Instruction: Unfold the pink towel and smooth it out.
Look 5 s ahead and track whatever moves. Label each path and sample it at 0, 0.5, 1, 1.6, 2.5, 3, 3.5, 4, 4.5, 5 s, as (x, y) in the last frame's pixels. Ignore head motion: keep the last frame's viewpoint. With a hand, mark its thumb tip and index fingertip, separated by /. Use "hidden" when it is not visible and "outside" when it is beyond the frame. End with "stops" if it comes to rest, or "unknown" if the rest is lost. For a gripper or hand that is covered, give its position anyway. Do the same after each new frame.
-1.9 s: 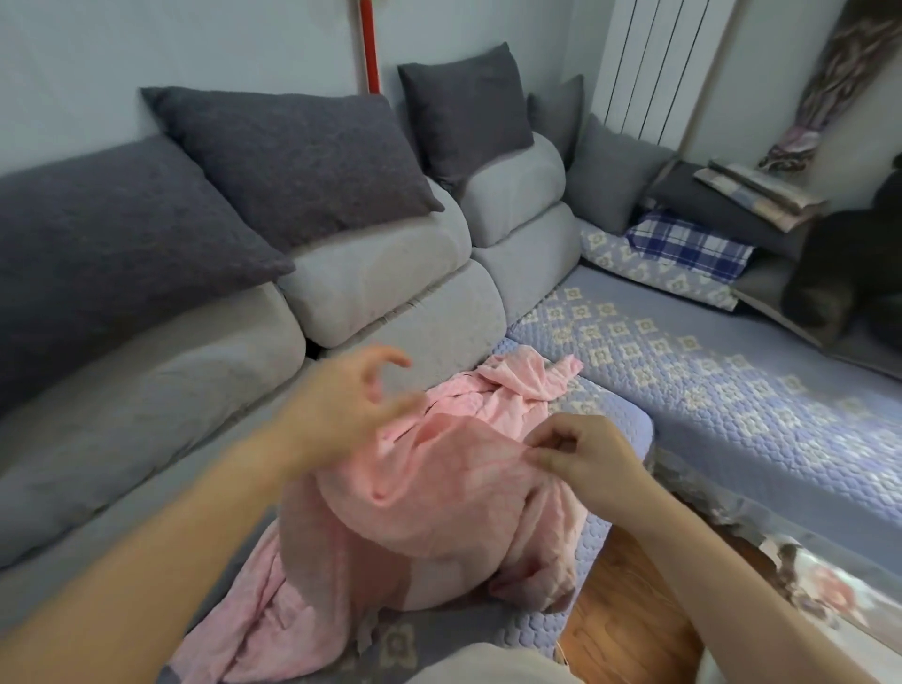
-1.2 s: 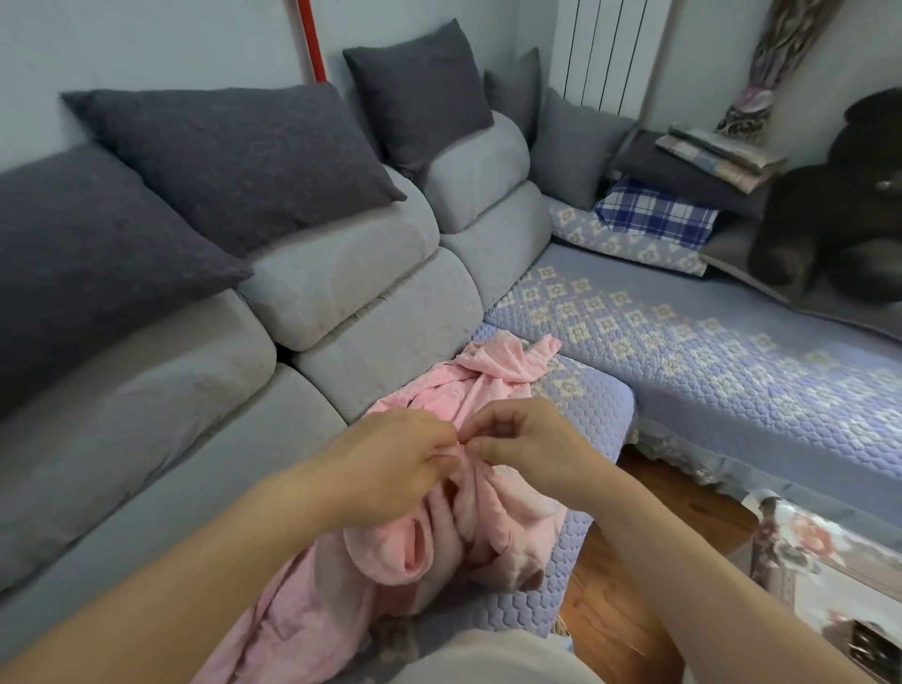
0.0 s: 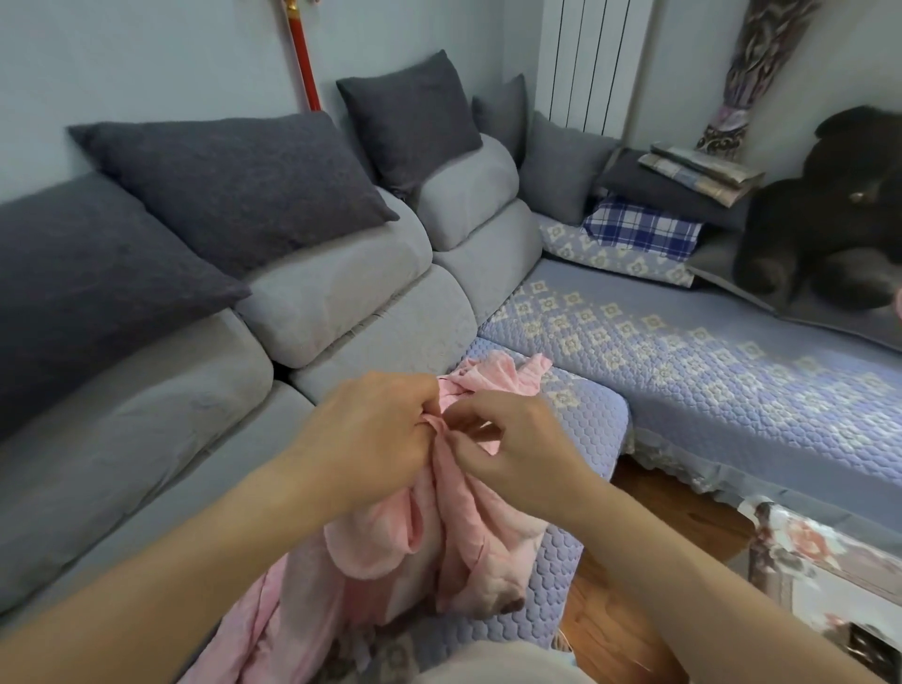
pink floral towel: (409, 536) (409, 545) (418, 550) (416, 528) (406, 503) (417, 468) (378, 479) (425, 456) (480, 409) (550, 411)
left hand: (431, 416)/(436, 416) (439, 434)/(430, 435) (451, 431)/(445, 427) (449, 394)/(447, 395) (449, 351)/(440, 353) (398, 307)/(391, 313) (239, 345)/(233, 353) (361, 357)/(354, 364) (494, 236)/(487, 241) (381, 392)/(384, 412)
right hand: (454, 426)/(441, 425) (457, 429)/(444, 425) (494, 401)/(481, 424) (454, 440)/(472, 386) (458, 373)/(457, 385) (582, 428)/(554, 414) (688, 511)/(656, 505) (539, 573)/(532, 565) (549, 518)/(538, 515) (679, 238)/(657, 225)

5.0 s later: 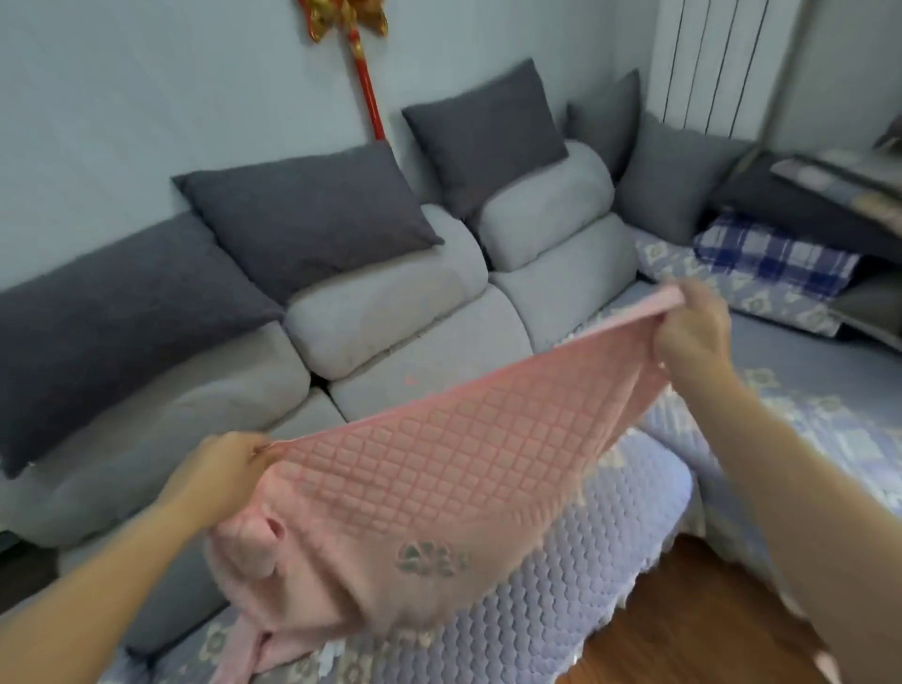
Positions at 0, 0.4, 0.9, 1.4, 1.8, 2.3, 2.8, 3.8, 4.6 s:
pink floral towel: (437, 508) (261, 65) outside (575, 77) outside (748, 204) (738, 382) (857, 287) (817, 250)
left hand: (278, 452)/(276, 471) outside outside outside outside unknown
right hand: (670, 321)/(649, 302) outside outside outside outside unknown

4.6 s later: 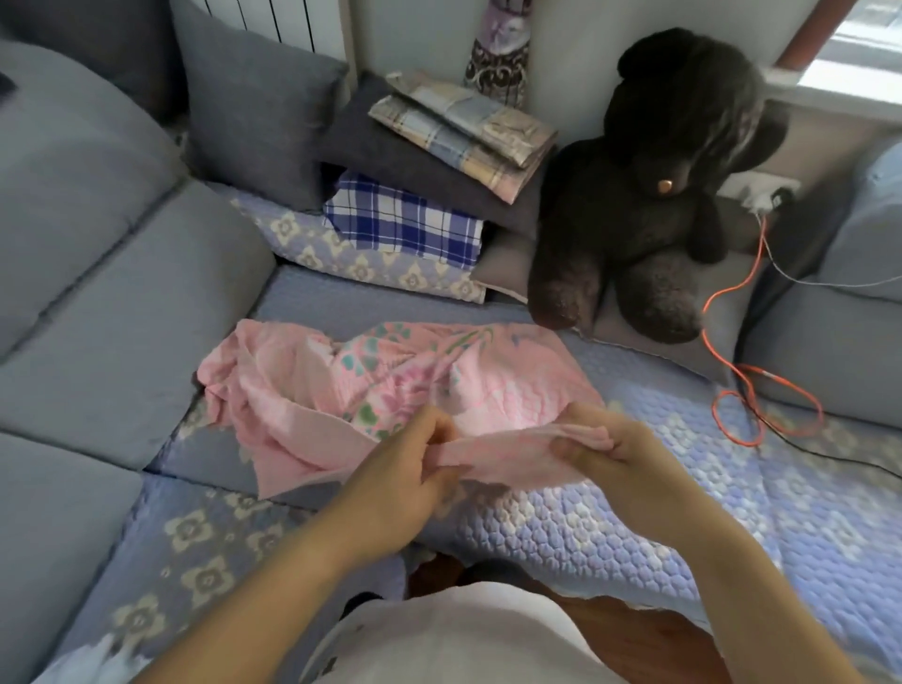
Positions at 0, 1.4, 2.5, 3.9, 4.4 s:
pink floral towel: (416, 395) (505, 389) (444, 382) (478, 386) (489, 381)
left hand: (465, 463)/(458, 454) (483, 452)/(498, 450) (576, 356)/(578, 330) (499, 442)/(462, 438) (456, 434)/(457, 413)
right hand: (546, 439)/(541, 457) (629, 374)/(624, 372) (599, 298)/(602, 331) (635, 280)/(636, 312) (673, 246)/(678, 284)

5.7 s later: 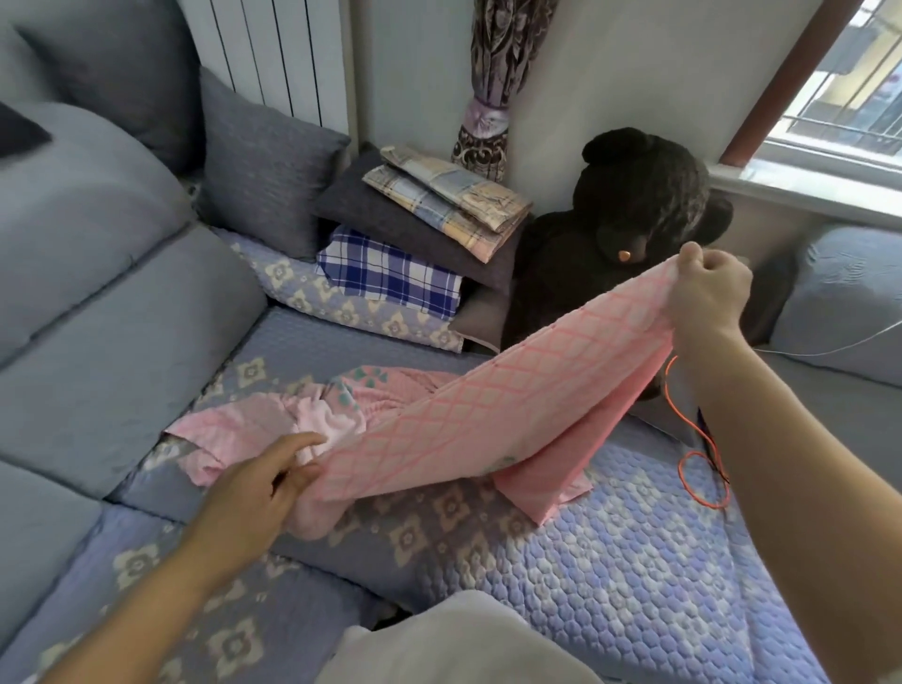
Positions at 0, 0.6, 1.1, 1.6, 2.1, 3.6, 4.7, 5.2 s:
pink floral towel: (451, 423) (439, 433) (433, 443) (399, 457) (389, 455) (421, 413) (435, 398) (407, 372)
left hand: (318, 471)/(324, 462) (339, 477)/(309, 516) (377, 454)/(369, 489) (344, 432)/(349, 461) (334, 428)/(352, 451) (394, 465)/(377, 473) (336, 465)/(345, 470) (235, 296)/(245, 286)
right hand: (690, 247)/(673, 273) (616, 288)/(608, 307) (560, 317)/(563, 336) (417, 489)/(397, 469) (401, 459)/(399, 467) (562, 319)/(547, 301) (581, 190)/(570, 174) (672, 195)/(680, 173)

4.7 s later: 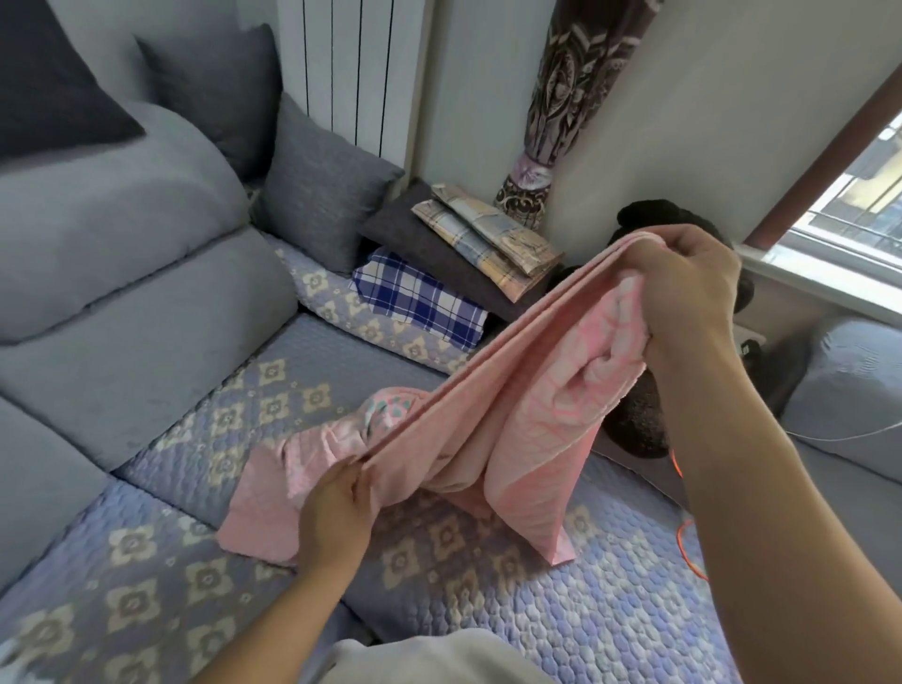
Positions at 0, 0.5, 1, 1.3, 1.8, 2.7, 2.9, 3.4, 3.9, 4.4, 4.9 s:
pink floral towel: (472, 416) (459, 385) (461, 473) (485, 429) (493, 431) (478, 405) (468, 365) (433, 323) (415, 432) (414, 469) (430, 464)
left hand: (362, 468)/(367, 475) (320, 295)/(334, 287) (445, 384)/(433, 380) (466, 439)/(441, 400) (482, 393)/(462, 383) (415, 448)/(423, 454) (325, 321)/(337, 306) (181, 245)/(150, 246) (169, 475)/(183, 458) (362, 442)/(340, 454) (425, 488)/(436, 487)
right hand: (636, 250)/(628, 235) (712, 267)/(723, 249) (501, 351)/(502, 370) (527, 284)/(549, 312) (543, 263)/(561, 288) (575, 225)/(584, 263) (627, 180)/(623, 216) (657, 105)/(645, 130) (589, 344)/(584, 355) (476, 493)/(494, 490) (411, 495)/(457, 532)

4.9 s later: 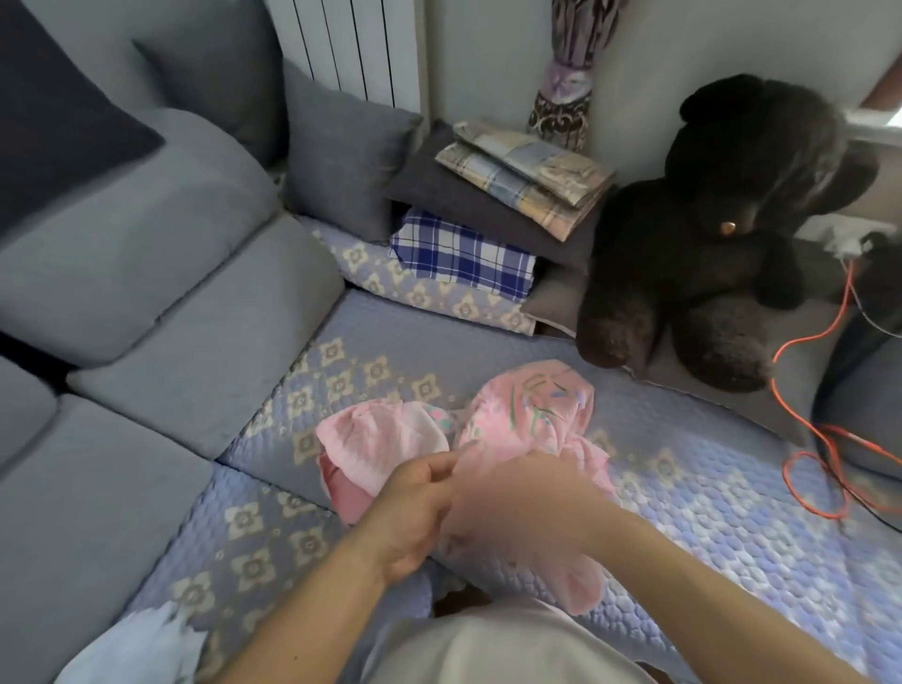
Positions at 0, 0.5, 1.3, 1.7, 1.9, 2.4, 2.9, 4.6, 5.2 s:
pink floral towel: (479, 444) (478, 455) (473, 457) (464, 505) (456, 522) (361, 206) outside (385, 511) (435, 566)
left hand: (477, 470)/(489, 466) (453, 461)/(456, 455) (426, 487)/(423, 459) (177, 587)/(174, 592) (216, 655)/(205, 665) outside unknown
right hand: (460, 481)/(516, 513) (498, 454)/(525, 501) (470, 495)/(499, 522) (671, 560)/(676, 558) (669, 623)/(668, 618) outside outside (587, 546)/(587, 549) (665, 640)/(679, 659)

